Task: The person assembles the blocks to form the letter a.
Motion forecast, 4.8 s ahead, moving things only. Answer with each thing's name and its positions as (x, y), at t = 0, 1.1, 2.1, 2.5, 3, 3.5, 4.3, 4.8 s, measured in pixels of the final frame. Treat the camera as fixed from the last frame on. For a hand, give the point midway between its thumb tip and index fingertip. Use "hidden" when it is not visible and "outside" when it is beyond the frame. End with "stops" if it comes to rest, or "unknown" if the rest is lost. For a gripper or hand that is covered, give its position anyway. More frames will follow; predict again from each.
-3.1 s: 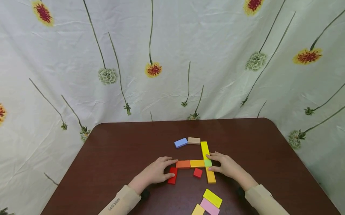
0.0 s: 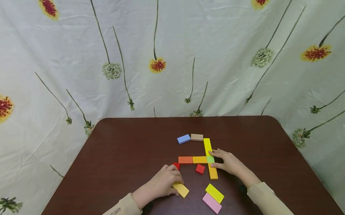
left hand: (175, 190) (177, 187) (175, 171) unknown

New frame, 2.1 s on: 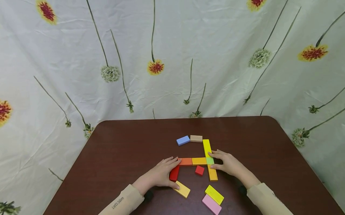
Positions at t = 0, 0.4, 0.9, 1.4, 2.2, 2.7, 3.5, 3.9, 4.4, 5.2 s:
bright yellow rectangular block: (215, 195) (215, 195) (215, 195) (215, 195) (213, 195) (209, 194) (199, 196) stops

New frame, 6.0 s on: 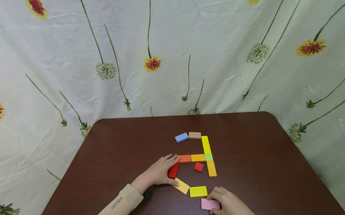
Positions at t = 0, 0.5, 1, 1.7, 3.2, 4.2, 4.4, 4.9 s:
pink rectangular block: (210, 204) (218, 199) (222, 189) stops
small red square block: (199, 167) (199, 167) (199, 167) (199, 167) (200, 172) (205, 181) stops
right hand: (202, 208) (209, 202) (214, 191) (210, 190) (190, 173) (195, 177) stops

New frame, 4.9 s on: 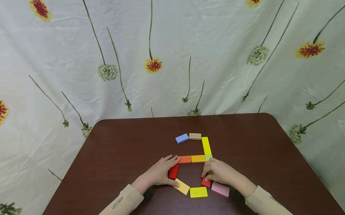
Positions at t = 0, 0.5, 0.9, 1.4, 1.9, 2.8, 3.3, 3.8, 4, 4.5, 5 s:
pink rectangular block: (220, 189) (220, 189) (220, 189) (220, 189) (220, 189) (222, 186) (222, 185) (217, 183) stops
right hand: (196, 179) (197, 180) (198, 180) (197, 178) (213, 188) (215, 189) (215, 188) (204, 183) (199, 183) stops

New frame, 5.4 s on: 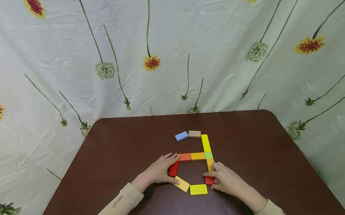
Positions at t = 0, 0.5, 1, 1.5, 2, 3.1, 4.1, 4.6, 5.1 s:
right hand: (200, 182) (200, 182) (200, 179) (213, 182) (215, 184) (209, 179) (192, 191) (193, 190) (194, 186)

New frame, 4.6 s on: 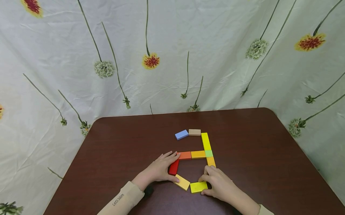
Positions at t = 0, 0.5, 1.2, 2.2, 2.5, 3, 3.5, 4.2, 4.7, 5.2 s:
right hand: (193, 188) (194, 184) (203, 178) (202, 178) (200, 177) (202, 169) (207, 163) (215, 179) stops

